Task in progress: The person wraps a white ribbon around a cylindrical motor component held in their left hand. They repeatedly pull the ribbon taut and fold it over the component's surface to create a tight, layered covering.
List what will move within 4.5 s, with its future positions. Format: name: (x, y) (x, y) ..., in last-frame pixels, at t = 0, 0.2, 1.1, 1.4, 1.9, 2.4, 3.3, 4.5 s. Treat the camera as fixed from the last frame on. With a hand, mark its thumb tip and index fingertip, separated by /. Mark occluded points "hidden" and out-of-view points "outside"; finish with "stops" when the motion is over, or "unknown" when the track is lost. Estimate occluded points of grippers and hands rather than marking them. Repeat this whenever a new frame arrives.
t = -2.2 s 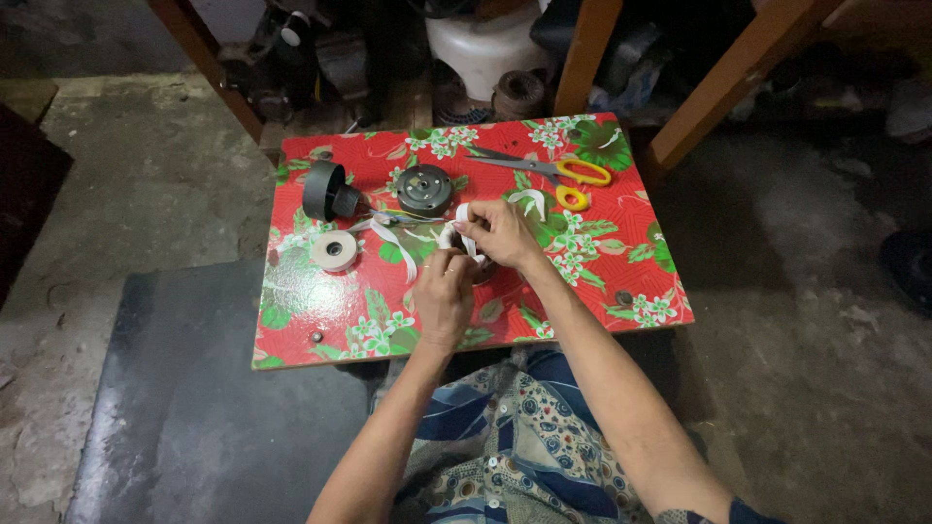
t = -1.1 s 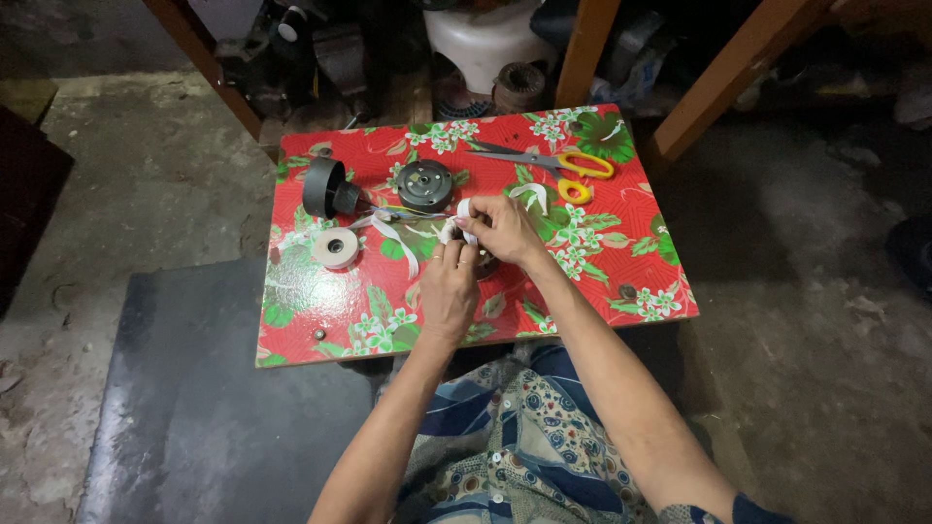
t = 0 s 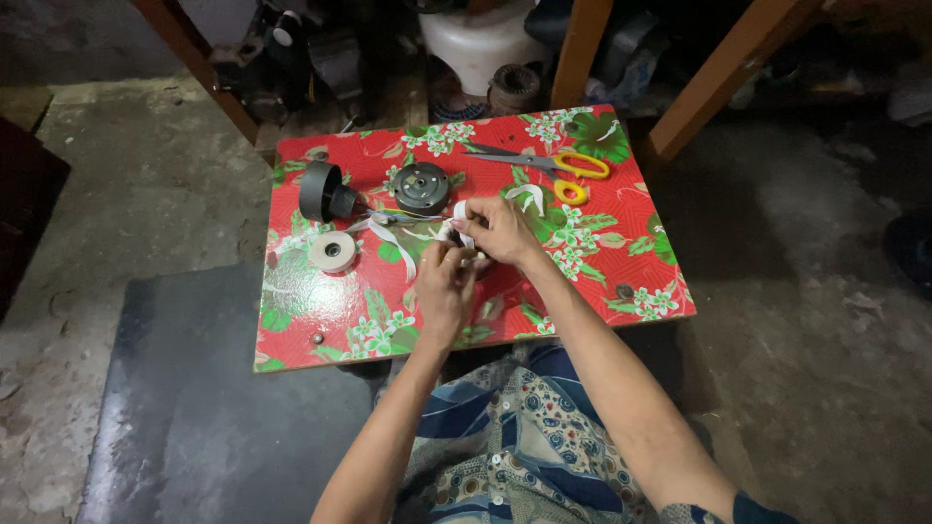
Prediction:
white ribbon: (462, 223) (463, 224) (460, 227) (459, 222) (462, 218) (465, 217) (462, 208) (461, 196)
left hand: (480, 263)/(470, 250) (472, 263)/(471, 252) (498, 258)/(436, 201) (490, 259)/(451, 206) (487, 256)/(454, 210) (487, 260)/(451, 208) (473, 231)/(461, 228) (457, 186)/(455, 176)
right hand: (455, 223)/(466, 227) (457, 223)/(462, 224) (454, 229)/(455, 227) (455, 221)/(456, 211) (454, 208)/(465, 209) (456, 204)/(465, 212) (458, 204)/(457, 205) (447, 214)/(452, 216)

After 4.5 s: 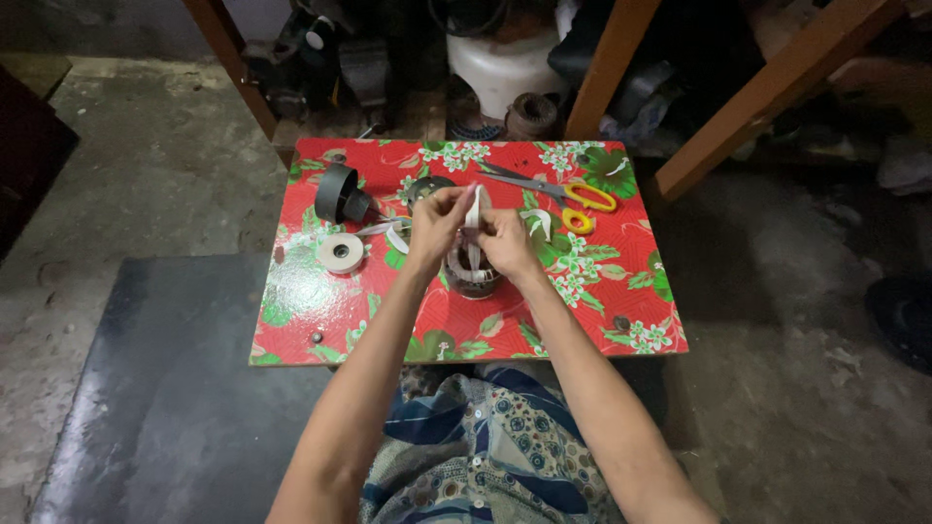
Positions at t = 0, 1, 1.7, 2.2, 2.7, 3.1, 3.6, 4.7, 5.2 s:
white ribbon: (475, 215) (481, 236) (478, 235) (479, 228) (477, 227) (484, 200) (510, 200) (514, 181) (536, 209)
left hand: (472, 205)/(471, 196) (507, 282)/(464, 207) (505, 282)/(471, 225) (484, 244)/(474, 244) (485, 246)/(476, 235) (483, 246)/(469, 246) (476, 243)/(469, 241) (477, 239)/(473, 234) (478, 230)/(470, 234)
right hand: (460, 231)/(463, 233) (470, 220)/(476, 228) (473, 222)/(473, 221) (470, 219)/(471, 219) (479, 209)/(479, 212) (484, 161)/(484, 161) (507, 167)/(501, 172) (553, 233)/(548, 226) (520, 266)/(516, 262)

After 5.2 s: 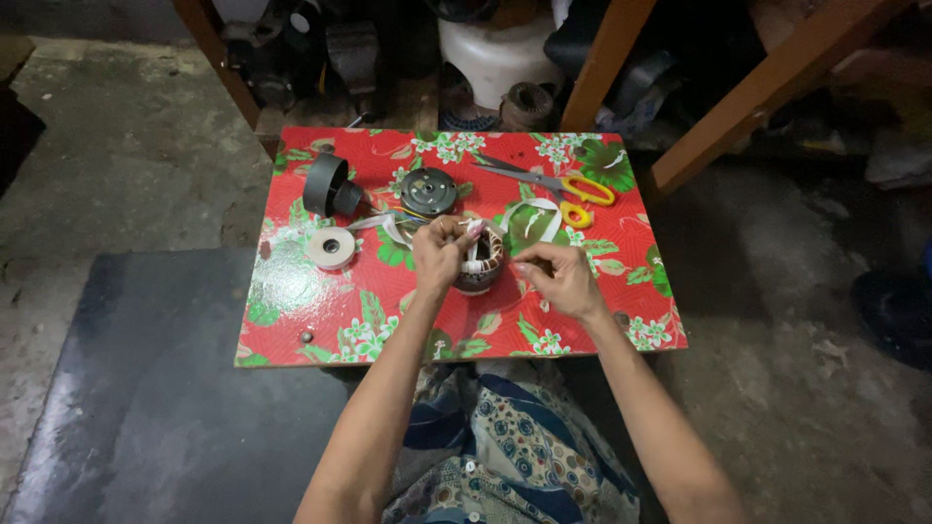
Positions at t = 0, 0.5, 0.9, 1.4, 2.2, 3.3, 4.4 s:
white ribbon: (536, 207) (537, 226) (536, 230) (531, 232) (530, 228) (538, 230) (538, 232)
right hand: (520, 265)/(516, 261) (493, 291)/(500, 298) (494, 292)/(497, 303) (492, 268)/(498, 278) (520, 259)/(519, 257) (534, 266)/(532, 257) (531, 279)/(528, 269)

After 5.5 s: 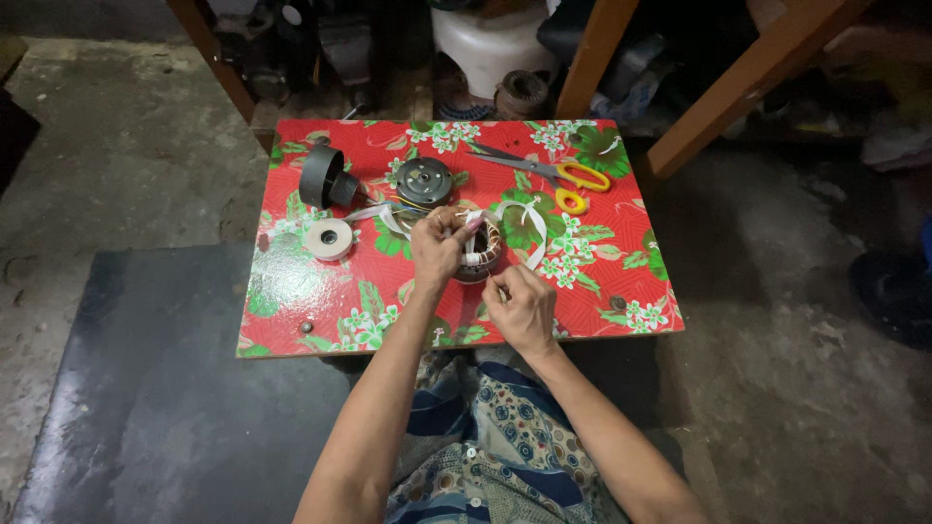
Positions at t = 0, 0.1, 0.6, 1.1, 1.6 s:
right hand: (490, 280)/(501, 284) (489, 281)/(500, 286) (484, 273)/(492, 275) (493, 276)/(491, 268) (487, 272)/(497, 270)

